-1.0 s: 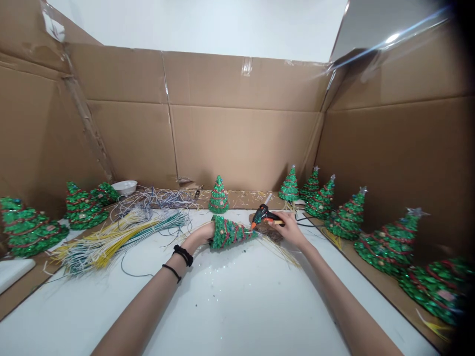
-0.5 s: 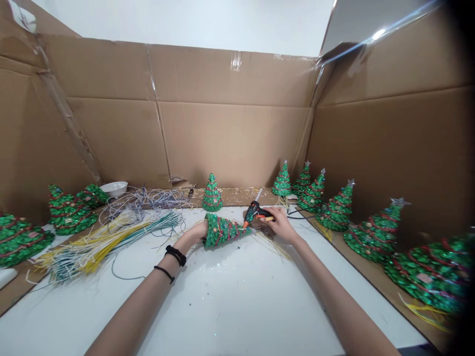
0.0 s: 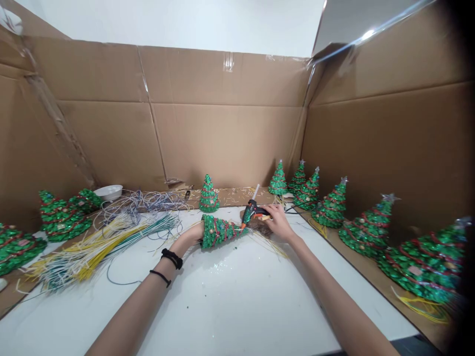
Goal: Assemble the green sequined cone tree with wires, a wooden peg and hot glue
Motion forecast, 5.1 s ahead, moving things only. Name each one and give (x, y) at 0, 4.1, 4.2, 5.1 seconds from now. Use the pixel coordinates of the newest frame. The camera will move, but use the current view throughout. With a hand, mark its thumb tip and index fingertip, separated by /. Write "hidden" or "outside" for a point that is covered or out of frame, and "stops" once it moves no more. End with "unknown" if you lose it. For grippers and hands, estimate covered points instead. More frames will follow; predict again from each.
hot glue gun: (252, 210) (279, 212) stops
wooden peg: (265, 218) (245, 232) stops
right hand: (263, 215)/(258, 207) (236, 231)/(235, 230) stops

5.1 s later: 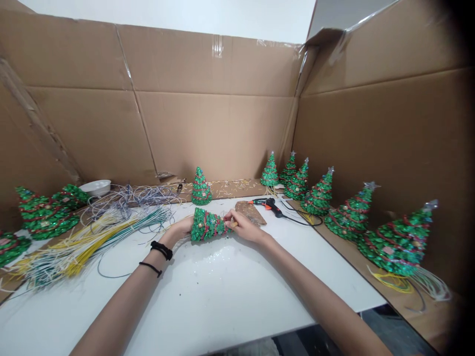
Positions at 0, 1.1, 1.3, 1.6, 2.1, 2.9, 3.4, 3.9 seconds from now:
wooden peg: (233, 222) (257, 219) (257, 219) (257, 219) (256, 220) (255, 222) (254, 217) (254, 218)
right hand: (226, 223)/(226, 222) (241, 208)/(245, 229) (239, 209)/(244, 230) (239, 209)/(243, 229) (240, 209)/(244, 229) (237, 214)/(240, 234) (236, 212)/(239, 229) (236, 212)/(238, 229)

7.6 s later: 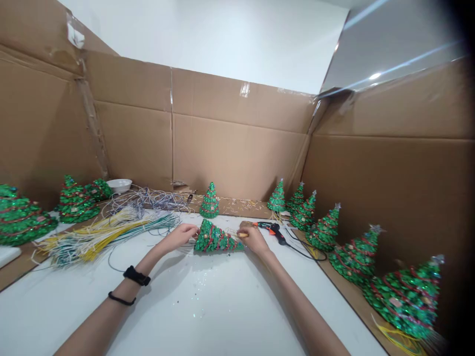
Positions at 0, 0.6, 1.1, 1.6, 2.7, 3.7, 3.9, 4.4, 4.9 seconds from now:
wooden peg: (243, 234) (243, 225) (238, 237) (237, 238) (266, 223) (274, 226) (274, 226) (221, 262) (228, 255)
thin pale wires: hidden hidden (228, 252) (228, 292) (232, 248) (242, 240) (243, 239) (213, 275) (218, 264)
left hand: (200, 228)/(197, 238) (205, 232)/(210, 234) (218, 237)/(222, 236) (227, 242)/(225, 250) (232, 254)/(229, 262) (232, 252)/(230, 259) (231, 249)/(230, 259) (224, 255)/(223, 263) (221, 241)/(220, 249)
right hand: (243, 237)/(237, 235) (245, 223)/(244, 226) (222, 235)/(226, 241) (222, 239)/(224, 244) (246, 221)/(244, 219) (260, 218)/(258, 213) (261, 216)/(259, 212) (222, 247)/(211, 239) (222, 240)/(223, 247)

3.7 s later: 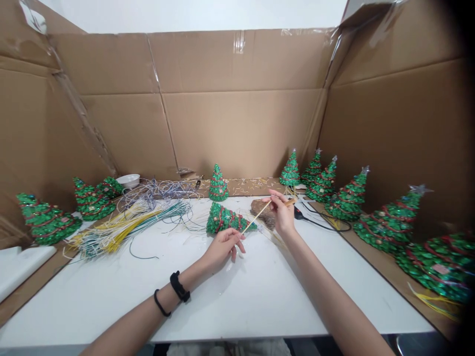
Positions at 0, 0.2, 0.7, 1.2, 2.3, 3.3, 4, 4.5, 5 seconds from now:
green sequined cone tree: (225, 220) (225, 220) (225, 220) (225, 220) (209, 220) (206, 227) (207, 227) (209, 226) (211, 225)
wooden peg: (288, 202) (288, 201) (234, 243) (241, 236) (225, 219) (223, 223) (224, 223) (221, 226) (219, 227)
thin pale wires: (254, 220) (254, 218) (227, 256) (231, 245) (202, 227) (201, 249) stops
left hand: (244, 232)/(244, 239) (243, 230)/(243, 239) (237, 236)/(237, 244) (231, 223)/(232, 230) (201, 207)/(206, 215) (218, 214)/(218, 222) (215, 218)/(217, 224) (218, 223)/(216, 225) (219, 223)/(217, 225)
right hand: (272, 195)/(269, 190) (272, 193)/(270, 189) (234, 228)/(221, 222) (232, 222)/(234, 228) (224, 208)/(225, 214) (222, 213)/(224, 217) (223, 216)/(224, 220) (223, 217)/(224, 220) (226, 220)/(217, 216)

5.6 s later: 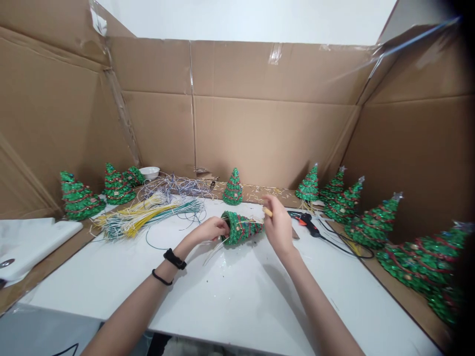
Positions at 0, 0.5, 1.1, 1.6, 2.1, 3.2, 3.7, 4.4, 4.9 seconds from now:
wooden peg: (268, 212) (270, 221) (263, 220) (262, 223) (258, 225) (251, 228) (247, 232) (246, 229) (293, 203)
left hand: (226, 232)/(227, 236) (223, 235)/(221, 237) (233, 228)/(232, 233) (231, 227)/(229, 232) (230, 229)/(227, 232) (234, 228)/(234, 231) (235, 226)/(235, 231) (235, 227)/(233, 231) (234, 227)/(229, 231)
right hand: (270, 211)/(260, 199) (256, 218)/(258, 236) (254, 217)/(256, 226) (252, 215)/(250, 220) (247, 218)/(245, 221) (245, 219)/(245, 224) (242, 221)/(239, 224) (242, 221)/(240, 225) (290, 206)/(289, 200)

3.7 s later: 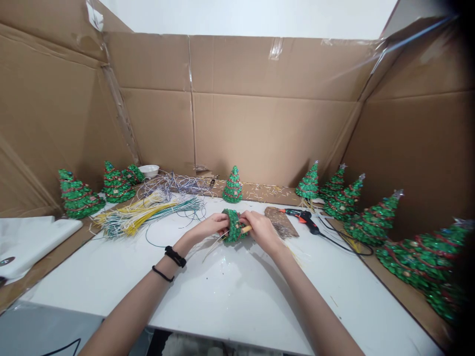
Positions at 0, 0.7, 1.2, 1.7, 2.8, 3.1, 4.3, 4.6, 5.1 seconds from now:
hot glue gun: (305, 217) (305, 217) (305, 217) (301, 216) (254, 201) (254, 202) (289, 194) (305, 213) (310, 222)
wooden peg: (246, 229) (246, 227) (293, 201) (305, 221) (273, 213) (272, 214) (300, 208) (312, 220) (283, 216)
thin pale wires: (214, 245) (213, 245) (213, 245) (214, 249) (217, 255) stops
right hand: (241, 219)/(239, 222) (242, 219)/(239, 223) (289, 204)/(289, 198) (302, 218)/(309, 221) (266, 210)/(265, 199) (267, 211)/(263, 201) (294, 205)/(298, 197) (303, 217)/(311, 219) (276, 209)/(274, 209)

